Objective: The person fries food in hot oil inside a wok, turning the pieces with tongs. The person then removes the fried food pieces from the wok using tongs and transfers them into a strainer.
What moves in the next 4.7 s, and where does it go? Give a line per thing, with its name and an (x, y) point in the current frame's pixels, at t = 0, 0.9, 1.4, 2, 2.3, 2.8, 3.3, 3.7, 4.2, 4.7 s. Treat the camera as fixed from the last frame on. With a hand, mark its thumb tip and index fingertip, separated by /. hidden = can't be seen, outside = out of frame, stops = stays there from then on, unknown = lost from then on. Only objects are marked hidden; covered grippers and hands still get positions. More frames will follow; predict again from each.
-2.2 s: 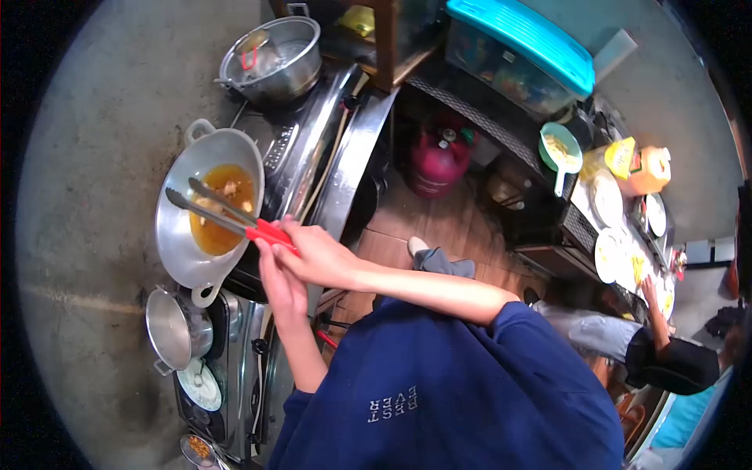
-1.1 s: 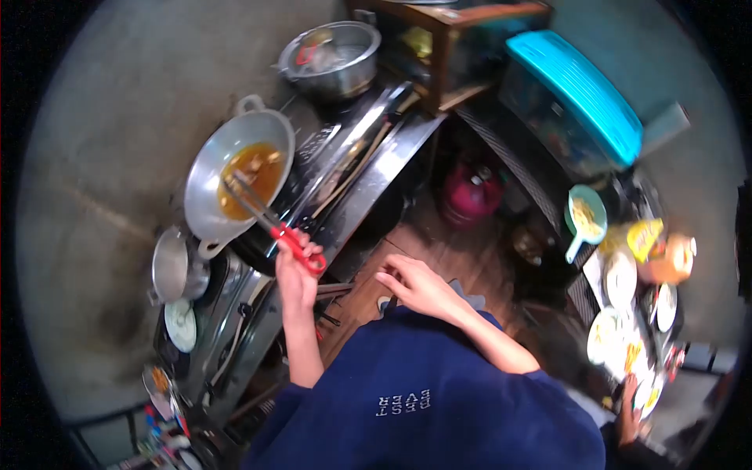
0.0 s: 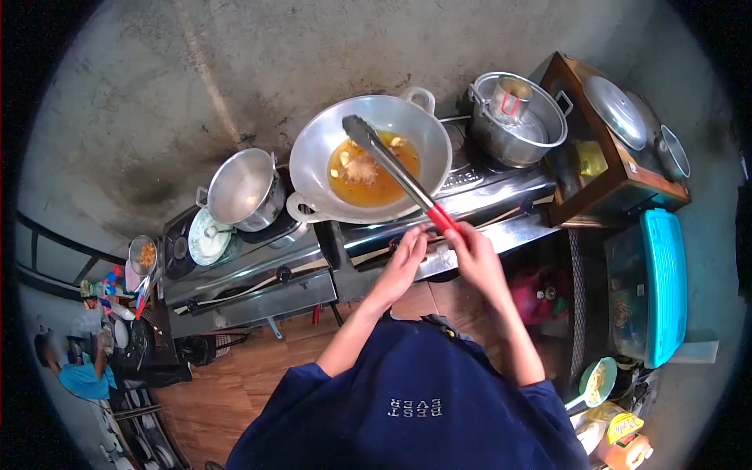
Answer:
red-handled metal tongs: (411, 187) (414, 170) (406, 178) (414, 184) (400, 181) (401, 174) (400, 157) (407, 178) (398, 194) (388, 217)
fried chicken piece: (361, 170) (347, 174) (346, 184) (346, 184) (343, 183) (355, 158) stops
fried chicken piece: hidden (367, 147) (374, 178) (363, 163) (366, 187) (390, 187) stops
left hand: (420, 238)/(430, 227) (358, 263)/(369, 268) (345, 263)/(357, 267) (351, 261)/(349, 255) stops
right hand: (449, 232)/(448, 229) (445, 190)/(454, 196) (440, 197)/(451, 206) (449, 204)/(459, 218) (440, 199)/(443, 215) (436, 195)/(444, 209) (437, 176)/(438, 195) (437, 217)/(436, 231) (404, 251)/(404, 248) (517, 385)/(520, 375)

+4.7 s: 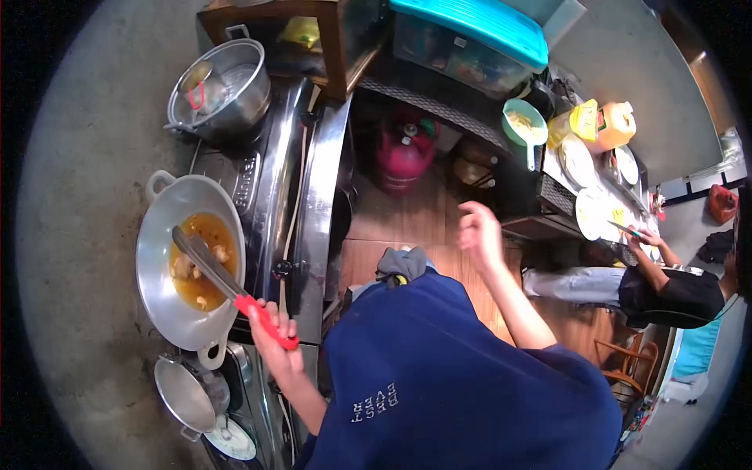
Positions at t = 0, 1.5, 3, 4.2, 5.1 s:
red-handled metal tongs: (233, 289) (218, 245) (208, 224) (217, 268) (213, 268)
fried chicken piece: (220, 253) (220, 253) (193, 271) (176, 302) (170, 320)
left hand: (248, 310)/(261, 303) (276, 304)/(274, 291) (274, 324)/(273, 320) (274, 325)/(270, 320) (272, 325)/(268, 326)
right hand: (474, 217)/(466, 210) (272, 260)/(277, 262) (230, 194)/(249, 186) (227, 231)/(253, 219) (222, 230)/(244, 215)

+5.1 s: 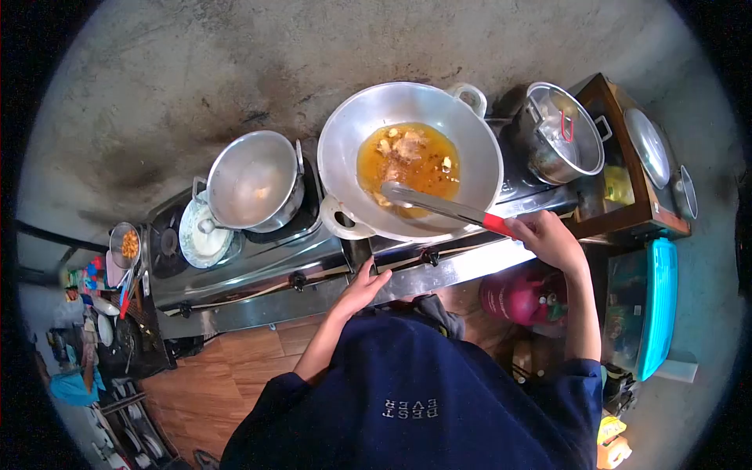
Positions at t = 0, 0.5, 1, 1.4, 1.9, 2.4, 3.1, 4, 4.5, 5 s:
red-handled metal tongs: (456, 210) (480, 189) (504, 175) (492, 146) (486, 168) (481, 181) (497, 180) (491, 180) (498, 174) (497, 160)
fried chicken piece: (409, 146) (409, 146) (409, 146) (411, 155) (400, 174) (413, 192) (436, 192) (436, 192) (439, 191) (455, 188)
fried chicken piece: (396, 175) (410, 166) (445, 147) (445, 147) (445, 147) (445, 147) (445, 147) (469, 141) (471, 141) (474, 150)
left hand: (389, 272)/(370, 259) (403, 269)/(373, 260) (412, 263)/(376, 260) (407, 262)/(372, 260) (407, 258)/(374, 261) (406, 261)/(374, 263) (400, 262)/(371, 259) (402, 267)/(396, 266) stops
right hand: (511, 223)/(519, 236) (540, 202)/(544, 207) (549, 182)/(553, 189) (525, 160)/(534, 168) (522, 179)/(532, 187) (523, 192)/(529, 195) (543, 194)/(551, 202) (547, 193)/(553, 200) (545, 191)/(551, 195) (536, 180)/(544, 186)

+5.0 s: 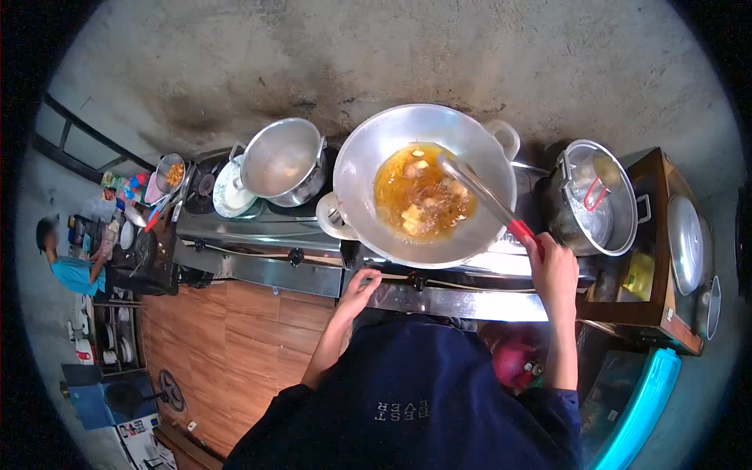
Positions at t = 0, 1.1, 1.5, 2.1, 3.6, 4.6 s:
red-handled metal tongs: (495, 207) (456, 232) (467, 238) (469, 226) (471, 211) (449, 202)
fried chicken piece: (425, 215) (425, 215) (415, 226) (417, 221) (406, 186) (404, 186)
fried chicken piece: (456, 188) (434, 196) (446, 200) (446, 200) hidden hidden
right hand: (528, 239)/(539, 249) (502, 256)/(513, 264) (516, 259)/(525, 268) (517, 248)/(521, 257) (501, 239)/(515, 244) (480, 230)/(496, 234)

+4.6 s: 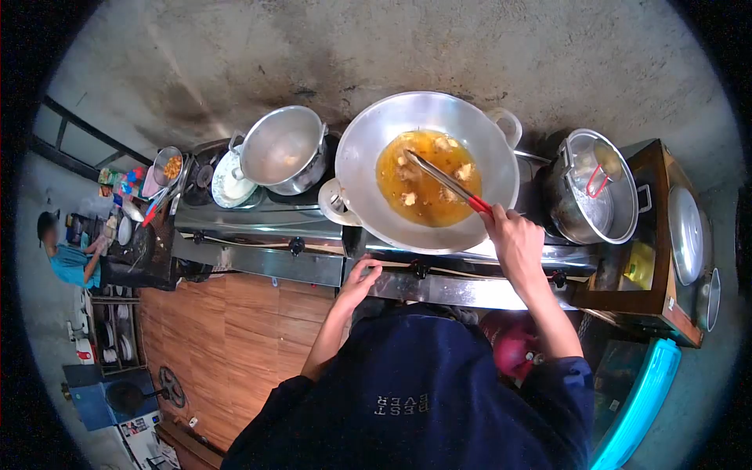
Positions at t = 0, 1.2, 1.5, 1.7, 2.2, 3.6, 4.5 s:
red-handled metal tongs: (454, 187) (446, 192) (443, 196) (452, 190) (458, 197) (449, 221) (471, 217)
fried chicken piece: (408, 172) (418, 197) (412, 195) (412, 195) (412, 195) (412, 200) (403, 200)
fried chicken piece: hidden (419, 164) (438, 174) stops
left hand: (379, 268)/(379, 264) (380, 269)/(380, 262) (380, 269)/(368, 256) (380, 269)/(367, 254) (383, 266)/(372, 253) stops
right hand: (485, 215)/(500, 219) (484, 215)/(500, 217) (480, 217)/(497, 218) (489, 213)/(506, 215) (493, 220)/(507, 219) (486, 251)/(500, 252) (507, 246)/(522, 249)

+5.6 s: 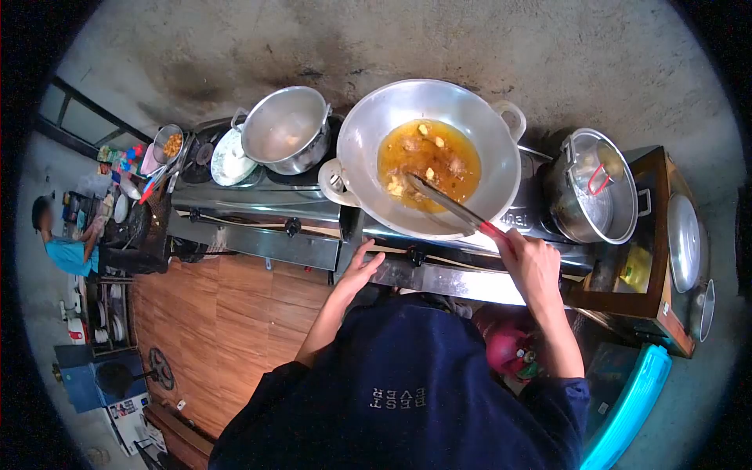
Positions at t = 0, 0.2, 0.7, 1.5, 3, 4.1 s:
red-handled metal tongs: (462, 211) (463, 213) (466, 217) (487, 196) (487, 214) (449, 185)
fried chicken piece: (405, 184) (405, 184) (405, 184) (405, 184) (398, 160) (397, 171)
fried chicken piece: (456, 166) (456, 166) (456, 166) (430, 181) (415, 196) hidden
right hand: (499, 240)/(514, 243) (502, 239)/(514, 244) (506, 240)/(518, 249) (535, 227)/(542, 236) (532, 239)/(539, 246) (480, 215)/(495, 216)

